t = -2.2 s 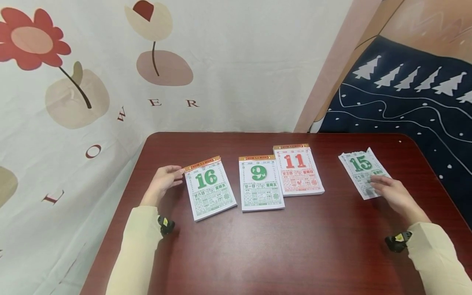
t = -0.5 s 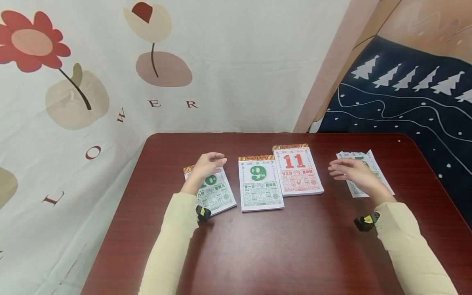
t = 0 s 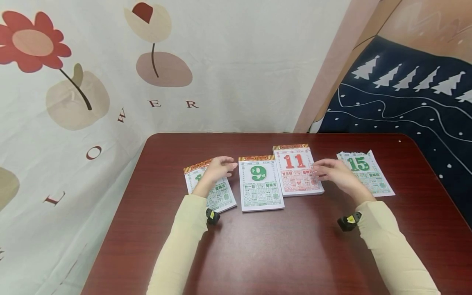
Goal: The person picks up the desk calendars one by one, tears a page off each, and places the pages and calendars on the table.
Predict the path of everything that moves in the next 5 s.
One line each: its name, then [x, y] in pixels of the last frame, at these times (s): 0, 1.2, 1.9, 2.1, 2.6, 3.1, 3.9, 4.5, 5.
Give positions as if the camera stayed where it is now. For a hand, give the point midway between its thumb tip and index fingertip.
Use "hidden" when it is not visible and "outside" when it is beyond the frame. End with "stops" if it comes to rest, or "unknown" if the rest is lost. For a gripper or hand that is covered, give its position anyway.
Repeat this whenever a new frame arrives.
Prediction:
right hand: [307, 166] [274, 172] [271, 174] [271, 173] [270, 174] [270, 173] [269, 164] stops

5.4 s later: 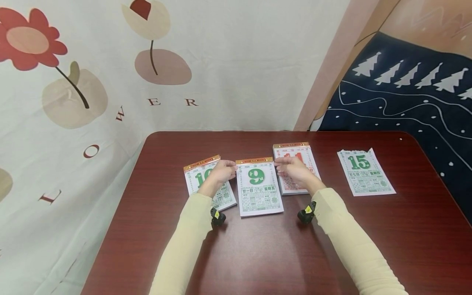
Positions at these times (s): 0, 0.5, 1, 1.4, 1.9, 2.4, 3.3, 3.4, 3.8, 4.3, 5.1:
tear-off desk calendar with red and gold binding: [259, 187] [259, 188] [260, 190] [261, 192] [261, 192] [260, 192] [264, 189] [265, 188] [268, 183] [274, 180] [274, 177]
calendar page with green 9: [259, 188] [260, 190] [260, 192] [261, 194] [261, 195] [261, 195] [264, 191] [265, 191] [268, 185] [274, 182] [274, 180]
left hand: [230, 166] [230, 165] [231, 166] [232, 166] [232, 167] [232, 166] [233, 162] [233, 161] [236, 156] [242, 155] [243, 158]
right hand: [271, 164] [272, 162] [272, 163] [272, 163] [272, 163] [272, 163] [276, 156] [276, 155] [280, 149] [284, 144] [283, 142]

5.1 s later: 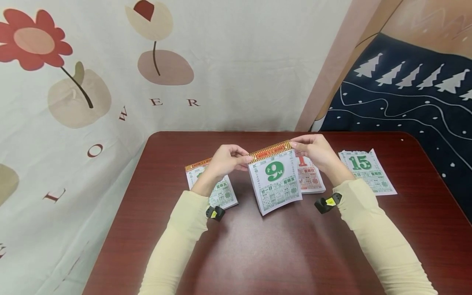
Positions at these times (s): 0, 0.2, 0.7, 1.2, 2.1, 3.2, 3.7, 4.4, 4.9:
tear-off desk calendar with red and gold binding: [275, 178] [274, 178] [271, 174] [266, 166] [261, 158] [260, 150] stops
calendar page with green 9: [276, 180] [275, 180] [272, 175] [268, 167] [262, 158] [262, 151] stops
left hand: [245, 159] [244, 158] [239, 155] [233, 149] [229, 142] [227, 136] stops
right hand: [285, 143] [284, 143] [288, 146] [288, 151] [270, 169] [257, 175] [257, 177] [258, 180] [265, 175]

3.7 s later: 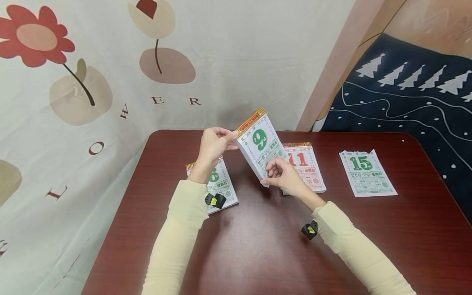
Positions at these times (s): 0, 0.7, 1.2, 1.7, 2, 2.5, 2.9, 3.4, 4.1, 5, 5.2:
tear-off desk calendar with red and gold binding: [262, 147] [262, 149] [260, 150] [258, 154] [258, 154] [258, 156] [258, 156] [257, 158] [255, 162] stops
calendar page with green 9: [263, 149] [263, 151] [262, 152] [265, 155] [266, 156] [268, 156] [269, 157] [270, 158] [274, 155] [282, 151] [283, 152]
left hand: [229, 134] [229, 135] [228, 137] [228, 139] [228, 140] [229, 141] [230, 142] [230, 144] [227, 145] [223, 147] [223, 148]
right hand: [259, 177] [259, 180] [266, 175] [276, 166] [279, 164] [282, 161] [284, 160] [285, 160] [291, 157] [302, 153] [303, 153]

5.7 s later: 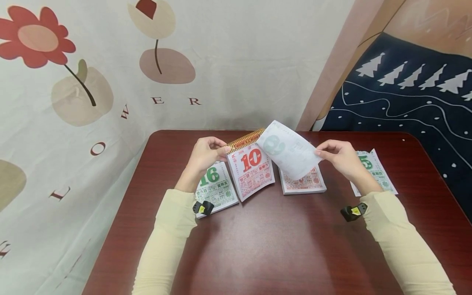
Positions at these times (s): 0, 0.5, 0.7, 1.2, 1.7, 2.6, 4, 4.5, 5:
tear-off desk calendar with red and gold binding: [251, 166] [250, 167] [250, 168] [249, 168] [249, 167] [250, 169] [251, 171] [252, 173] [255, 176]
calendar page with green 9: [288, 151] [292, 150] [293, 150] [302, 147] [329, 150] [399, 164] [379, 172] [371, 172] [371, 172]
right hand: [309, 151] [314, 151] [316, 150] [329, 150] [354, 155] [428, 171] [379, 176] [364, 179] [367, 177]

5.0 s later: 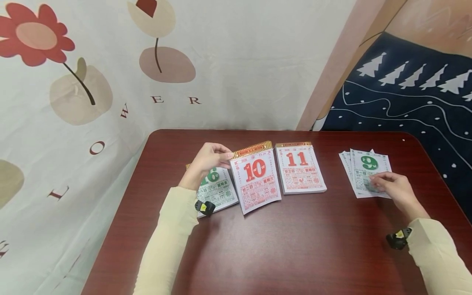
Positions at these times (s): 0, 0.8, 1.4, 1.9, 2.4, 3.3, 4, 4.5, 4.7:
left hand: [226, 155] [228, 154] [225, 154] [224, 155] [232, 153] [259, 159] [271, 163] [276, 165] [277, 167]
right hand: [367, 177] [352, 175] [328, 171] [309, 172] [310, 172] [319, 171] stops

